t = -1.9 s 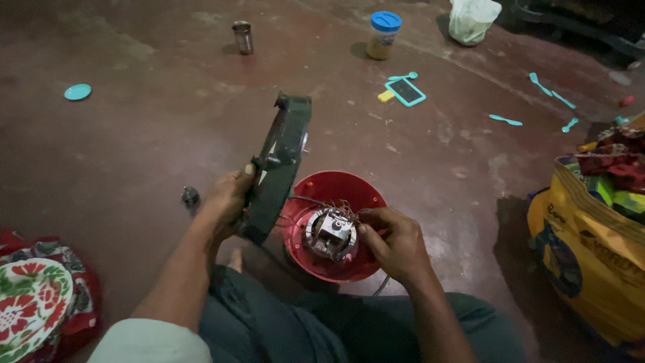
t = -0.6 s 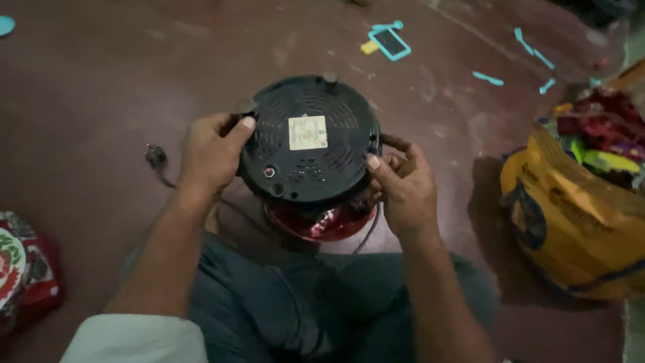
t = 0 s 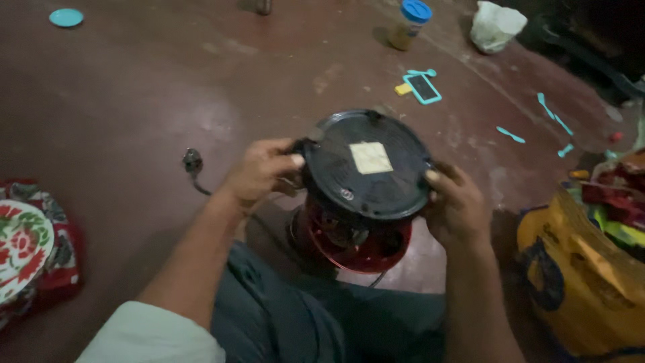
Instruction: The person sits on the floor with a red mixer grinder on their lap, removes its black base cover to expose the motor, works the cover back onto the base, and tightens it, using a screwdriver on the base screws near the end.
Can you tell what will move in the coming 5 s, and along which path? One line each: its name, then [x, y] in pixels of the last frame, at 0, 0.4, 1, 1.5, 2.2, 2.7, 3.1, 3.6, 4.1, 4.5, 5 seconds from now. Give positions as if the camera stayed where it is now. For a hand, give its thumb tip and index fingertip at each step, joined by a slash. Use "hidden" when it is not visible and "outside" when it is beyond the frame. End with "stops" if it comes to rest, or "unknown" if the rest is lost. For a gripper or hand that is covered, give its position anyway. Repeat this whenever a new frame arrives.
black round base cover: [367, 164] [387, 185] [406, 191] [385, 198] [371, 207] [373, 209] [376, 210] [383, 208] [393, 202] [399, 201] [391, 206]
black power cord with plug: [256, 220] [260, 223] [267, 232] [241, 208] [230, 207] stops
left hand: [297, 160]/[310, 157] [299, 168]/[307, 147] [328, 178]/[335, 166] [318, 196]/[294, 170] [314, 189]/[315, 180] [329, 199]/[324, 175] [325, 191]/[329, 178] [326, 196]/[324, 181] [345, 196]/[330, 185] [360, 193]/[340, 185] [347, 192]/[331, 184]
right hand: [434, 173]/[426, 163] [449, 192]/[443, 181] [467, 202]/[448, 188] [444, 208]/[428, 191] [420, 206]/[414, 185] [412, 200]/[412, 191] [419, 197]/[418, 188] [421, 183]/[421, 176] [436, 180]/[441, 175] [443, 177]/[446, 172] [431, 183]/[435, 176]

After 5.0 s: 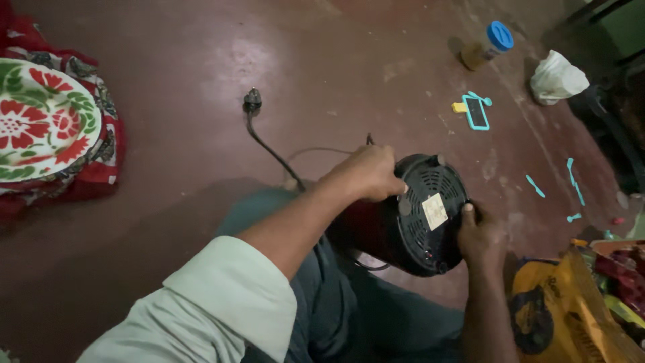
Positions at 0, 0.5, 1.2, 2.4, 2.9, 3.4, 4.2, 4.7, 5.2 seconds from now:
black round base cover: [427, 215] [426, 217] [422, 215] [418, 216] [401, 210] [389, 202] [376, 228] [387, 212] [394, 217]
red mixer grinder body: [365, 226] [365, 226] [365, 226] [365, 226] [369, 229] [370, 238] [370, 276] [381, 265] [367, 245]
left hand: [400, 188]/[382, 174] [396, 190]/[383, 180] [393, 187]/[380, 179] [395, 187]/[382, 176] [379, 182]/[374, 158] [364, 165]/[372, 146] [353, 185]/[375, 161] [367, 160]/[383, 153] [378, 162]/[387, 158]
right hand: [468, 206]/[472, 201] [468, 210]/[472, 206] [461, 209]/[463, 205] [459, 209]/[456, 204] [438, 233]/[434, 224] [427, 226]/[430, 215] [414, 268]/[429, 250] [395, 288]/[443, 227] [397, 285]/[445, 240]

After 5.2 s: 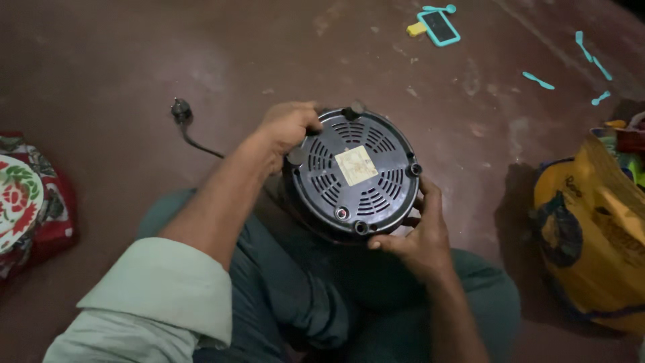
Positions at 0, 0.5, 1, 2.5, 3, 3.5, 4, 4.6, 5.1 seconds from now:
black round base cover: [353, 173] [352, 176] [354, 177] [383, 176] [372, 173] [361, 176] [355, 182] [412, 138] [401, 150]
red mixer grinder body: [307, 214] [303, 215] [300, 213] [309, 203] [301, 200] [297, 198] stops
left hand: [317, 124]/[331, 116] [320, 127]/[336, 117] [329, 127]/[345, 110] [373, 110]/[368, 110] [341, 119]/[343, 106] [331, 122]/[340, 107] [334, 118]/[340, 104] [322, 80]/[325, 102] [342, 108]/[337, 129]
right hand: [367, 242]/[420, 178] [370, 245]/[415, 183] [367, 248]/[419, 191] [399, 228]/[438, 183] [400, 228]/[443, 175] [395, 232]/[433, 180] [411, 211]/[424, 187] [471, 168]/[449, 171] [472, 182]/[453, 189]

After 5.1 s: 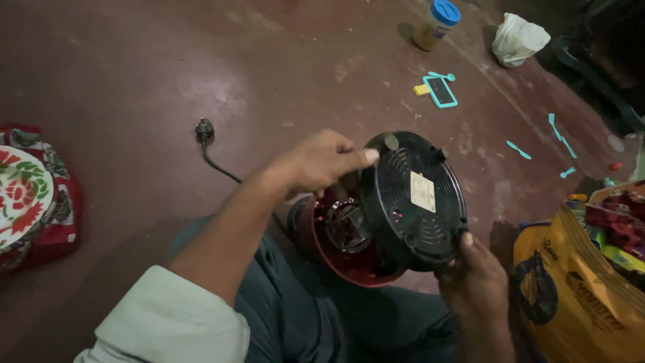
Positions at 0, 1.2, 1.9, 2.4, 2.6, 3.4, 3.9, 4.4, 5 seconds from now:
black round base cover: [413, 200] [371, 217] [383, 217] [376, 222] [372, 224] [374, 220] [375, 219] [373, 220] [389, 219]
left hand: [370, 156]/[359, 172] [353, 164]/[351, 154] [370, 163]/[364, 151] [356, 164]/[352, 155] [347, 155]/[347, 148] [332, 165]/[335, 175] [321, 188]/[318, 185] [317, 189]/[313, 183] [345, 155]/[351, 141]
right hand: [471, 236]/[453, 240] [395, 283]/[386, 282] [425, 273]/[412, 294] [414, 277]/[402, 296] [410, 274]/[401, 296] [418, 273]/[404, 282] [418, 268]/[404, 283] [397, 213]/[411, 184] [406, 171]/[403, 161]

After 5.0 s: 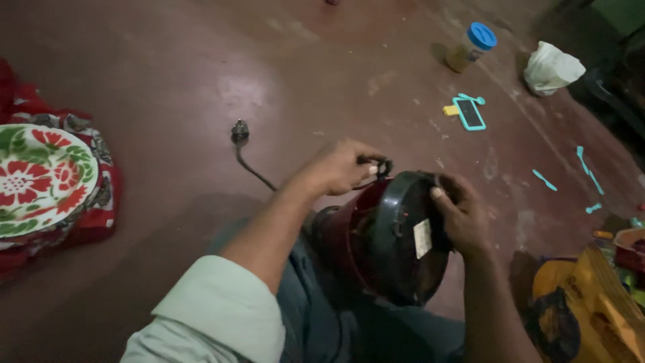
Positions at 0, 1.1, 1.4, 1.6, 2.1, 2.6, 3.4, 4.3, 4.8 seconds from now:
black round base cover: [411, 237] [406, 236] [407, 235] [407, 235] [410, 237] [410, 238] [396, 236] [408, 233] [408, 235]
red mixer grinder body: [351, 238] [351, 238] [351, 238] [351, 238] [351, 238] [351, 238] [343, 244] [345, 252] [347, 253]
left hand: [376, 169]/[383, 156] [359, 203]/[361, 195] [351, 206]/[355, 192] [361, 211]/[363, 200] [377, 209]/[360, 201] [378, 212]/[371, 186] [358, 204]/[374, 181] [382, 181]/[385, 179] [388, 182]/[388, 179]
right hand: [433, 191]/[430, 180] [424, 191]/[426, 179] [417, 183]/[419, 171] [419, 184]/[417, 173] [417, 184]/[413, 174] [416, 184]/[413, 173] [432, 261]/[453, 239] [456, 251]/[468, 231] [454, 271]/[465, 252]

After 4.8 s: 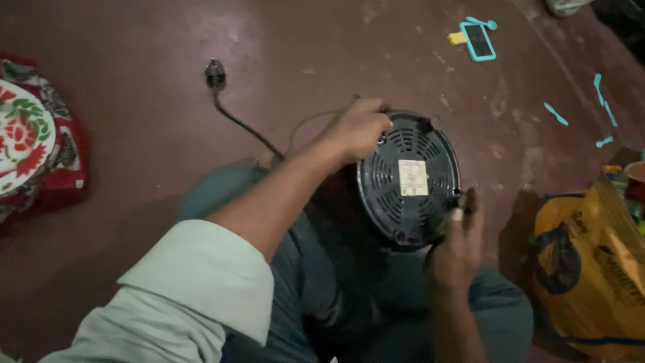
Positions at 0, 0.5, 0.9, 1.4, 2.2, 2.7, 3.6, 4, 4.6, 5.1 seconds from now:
black round base cover: [408, 179] [388, 179] [380, 180] [384, 184] [402, 181] [412, 177] [425, 173] [439, 166] stops
red mixer grinder body: [343, 202] [334, 201] [341, 216] [345, 230] [352, 219] [354, 213] [359, 199] [372, 196] [377, 203] [379, 204]
left hand: [386, 122]/[387, 120] [365, 126]/[373, 106] [338, 145]/[341, 122] [339, 143]/[341, 123] [363, 141]/[363, 132] [389, 125]/[377, 114] [412, 121]/[399, 117] [428, 105]/[415, 110] [424, 110]/[411, 113] [420, 114]/[419, 115]
right hand: [456, 214]/[469, 194] [430, 210]/[457, 185] [421, 195]/[432, 169] [435, 181]/[434, 163] [406, 242]/[453, 195] [414, 245]/[441, 195] [421, 241]/[450, 194] [442, 231]/[465, 184] stops

